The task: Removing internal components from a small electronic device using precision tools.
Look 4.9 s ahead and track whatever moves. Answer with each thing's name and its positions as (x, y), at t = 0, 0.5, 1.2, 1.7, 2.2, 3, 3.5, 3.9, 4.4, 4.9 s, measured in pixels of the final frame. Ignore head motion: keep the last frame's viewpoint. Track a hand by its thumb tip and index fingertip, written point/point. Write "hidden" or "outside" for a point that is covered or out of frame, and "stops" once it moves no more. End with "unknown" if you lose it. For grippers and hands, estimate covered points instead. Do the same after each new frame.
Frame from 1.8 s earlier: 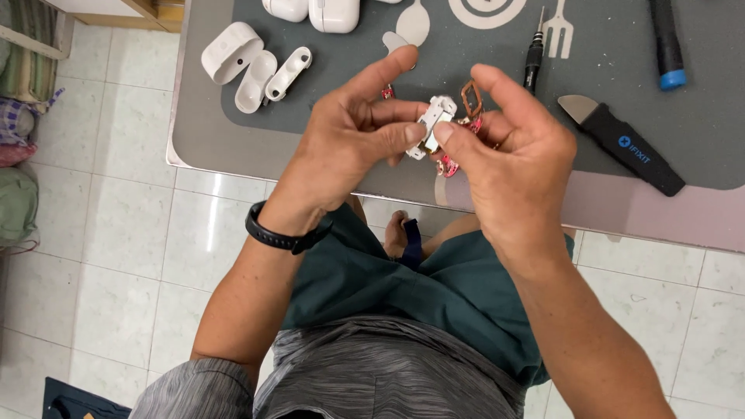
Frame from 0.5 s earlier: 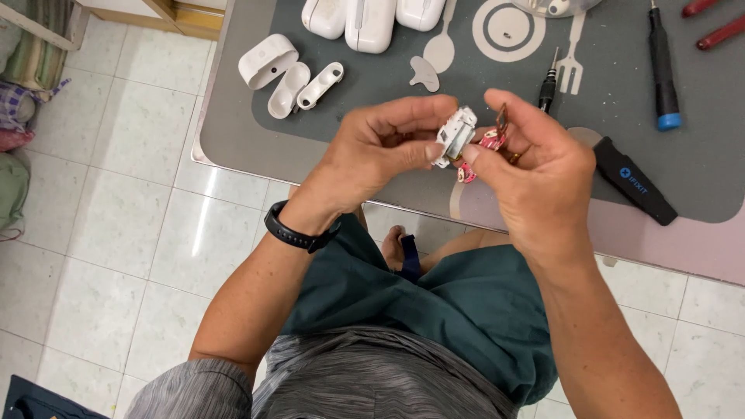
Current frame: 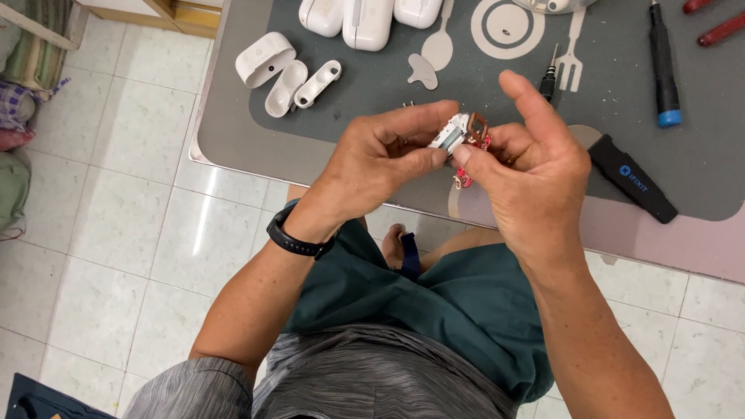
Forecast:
white earbud case inner frame with battery and red circuit board: (455, 136) (457, 134) (457, 134) (458, 134) (457, 131) (455, 136) (434, 136) (422, 135) (412, 151) (435, 149)
left hand: (444, 157)/(455, 107) (440, 149)/(453, 106) (441, 159)/(453, 107) (444, 160)/(453, 103) (442, 157)/(451, 109) (438, 160)/(442, 97) (421, 155)/(439, 92) (402, 157)/(431, 90) (389, 166)/(426, 104) (426, 159)/(439, 119)
right hand: (457, 149)/(505, 76) (461, 147)/(501, 79) (462, 146)/(505, 77) (459, 148)/(515, 75) (458, 148)/(519, 67) (461, 153)/(534, 61) (434, 169)/(499, 115) (401, 198)/(399, 189) (395, 293)/(402, 310) (476, 171)/(483, 159)

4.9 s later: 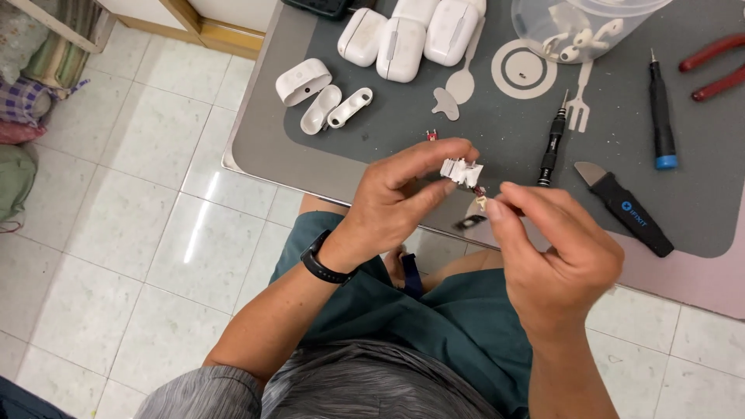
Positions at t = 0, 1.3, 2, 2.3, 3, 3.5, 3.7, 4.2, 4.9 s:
white earbud case inner frame with battery and red circuit board: (463, 176) (457, 173) (455, 175) (453, 171) (449, 167) (465, 168) (459, 174) (451, 171) (470, 168)
left hand: (453, 184)/(470, 150) (444, 175)/(470, 137) (442, 181)/(460, 129) (443, 178)/(455, 127) (442, 178)/(445, 120) (441, 174)/(463, 156) (440, 177)/(460, 154) (440, 182)/(445, 135) (443, 184)/(467, 170)
right hand: (499, 198)/(507, 188) (488, 177)/(486, 174) (507, 183)/(492, 189) (486, 179)/(487, 183) (483, 179)/(489, 173) (487, 170)/(483, 174) (498, 175)/(486, 187) (468, 177)/(488, 159) (489, 171)/(481, 194)

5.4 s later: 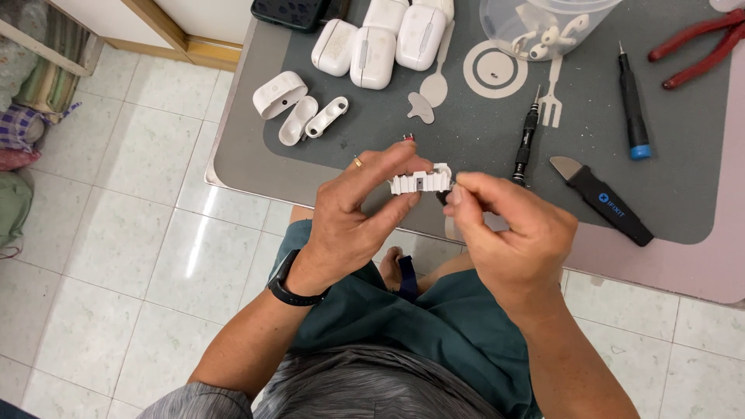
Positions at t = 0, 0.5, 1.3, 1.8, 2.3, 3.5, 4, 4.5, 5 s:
white earbud case inner frame with battery and red circuit board: (421, 180) (435, 179) (433, 179) (424, 153) (425, 145) (446, 154) (443, 159) stops
left hand: (414, 194)/(412, 150) (413, 188)/(425, 170) (414, 191)/(420, 160) (406, 164)/(417, 139) (414, 156)/(415, 118) (430, 163)/(438, 136) (422, 158)/(439, 138) (418, 150)/(432, 131) (428, 173)/(432, 139)
right hand: (465, 186)/(458, 194) (466, 177)/(457, 193) (475, 179)/(463, 194) (464, 181)/(456, 200) (491, 150)/(479, 158) (452, 175)/(469, 133) (455, 186)/(468, 134) (467, 176)/(475, 132) (465, 181)/(481, 131)

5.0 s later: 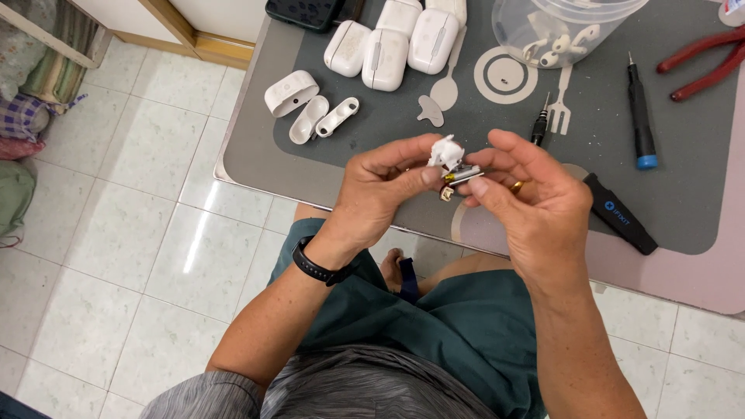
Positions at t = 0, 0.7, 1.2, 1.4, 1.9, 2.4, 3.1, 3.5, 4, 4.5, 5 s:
white earbud case inner frame with battery and red circuit board: (451, 162) (456, 171) (459, 157) (455, 157) (460, 158) (469, 160) (452, 158) (458, 158) (460, 157) (458, 164) (452, 165)
left hand: (437, 174)/(443, 141) (445, 189)/(448, 145) (442, 167)/(455, 137) (441, 169)/(442, 115) (448, 177)/(446, 128) (457, 185)/(454, 137) (442, 174)/(454, 136) (448, 181)/(458, 141) (448, 182)/(456, 142) (440, 177)/(449, 138) (435, 164)/(446, 138)
right hand: (473, 183)/(491, 135) (480, 174)/(483, 153) (484, 162)/(493, 142) (479, 165)/(485, 140) (477, 172)/(494, 138) (475, 177)/(495, 139) (464, 178)/(485, 146) (463, 177)/(487, 147) (471, 172)/(488, 145) (450, 180)/(463, 161) (463, 192)/(463, 166)

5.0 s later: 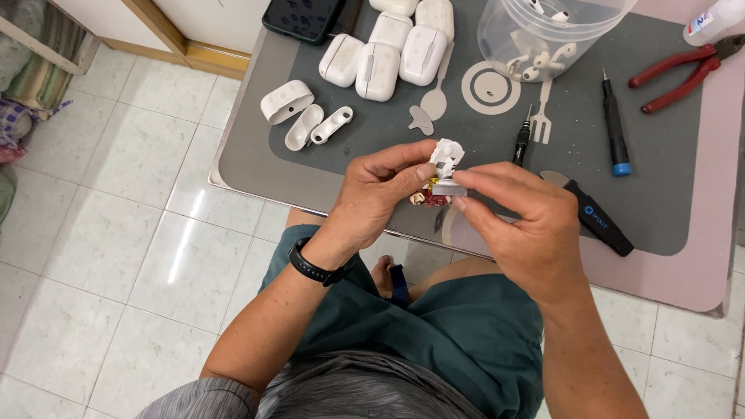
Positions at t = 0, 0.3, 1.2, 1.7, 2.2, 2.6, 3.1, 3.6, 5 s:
white earbud case inner frame with battery and red circuit board: (445, 171) (451, 174) (488, 142) (476, 146) (464, 144) (445, 163) (472, 165) (471, 172) (492, 190)
left hand: (429, 170)/(438, 146) (431, 171)/(446, 150) (477, 145)/(500, 120) (465, 141)/(484, 122) (451, 157)/(458, 132) (428, 163)/(452, 151) (435, 153)/(460, 152) (471, 222)/(460, 165) (488, 199)/(487, 145)
right hand: (455, 197)/(456, 172) (461, 193)/(462, 174) (477, 163)/(486, 131) (479, 157)/(517, 117) (467, 158)/(517, 111) (470, 174)/(482, 134) (469, 179)/(475, 149) (472, 180)/(479, 155) (503, 193)/(487, 164)

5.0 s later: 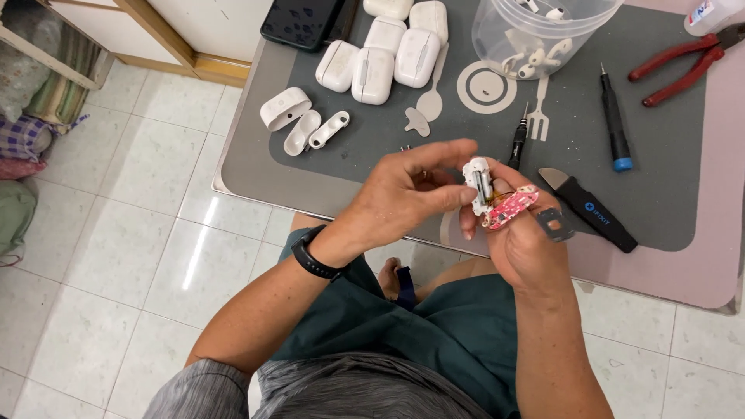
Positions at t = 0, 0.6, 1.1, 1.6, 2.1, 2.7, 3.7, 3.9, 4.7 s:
white earbud case inner frame with battery and red circuit board: (484, 190) (471, 187) (474, 182) (459, 173) (464, 172) (468, 172) (464, 177) stops
left hand: (478, 198)/(477, 145) (476, 195)/(475, 162) (472, 182)/(473, 152) (448, 178)/(449, 145) (447, 174)/(452, 143) (450, 172)/(454, 142) (457, 180)/(457, 148) stops
right hand: (496, 192)/(481, 163) (488, 194)/(481, 165) (493, 194)/(485, 159) (476, 188)/(482, 168) (476, 178)/(483, 167) (485, 177)/(486, 171) (473, 181)/(475, 174) stops

